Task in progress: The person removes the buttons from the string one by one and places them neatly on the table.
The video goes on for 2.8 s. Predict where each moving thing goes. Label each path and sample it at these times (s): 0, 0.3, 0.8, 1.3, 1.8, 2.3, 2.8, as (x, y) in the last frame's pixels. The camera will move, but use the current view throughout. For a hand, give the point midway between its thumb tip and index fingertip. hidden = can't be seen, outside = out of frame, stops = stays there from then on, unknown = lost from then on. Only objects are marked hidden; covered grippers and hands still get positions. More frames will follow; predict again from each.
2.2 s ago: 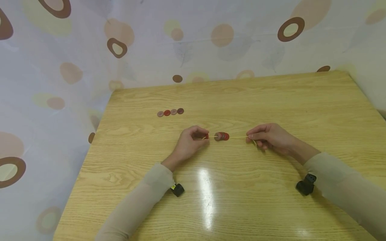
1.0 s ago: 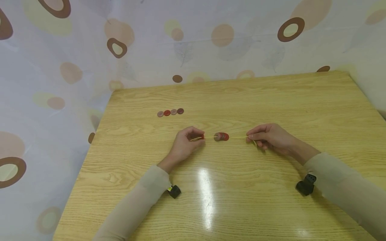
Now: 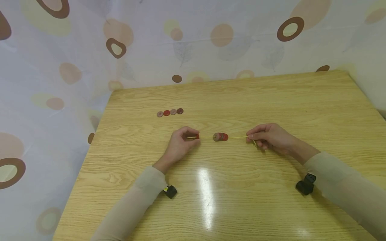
red button: (198, 136) (196, 136) (194, 136) (192, 136) (190, 136) stops
left hand: (203, 136) (202, 136) (200, 136) (198, 137) (196, 137) stops

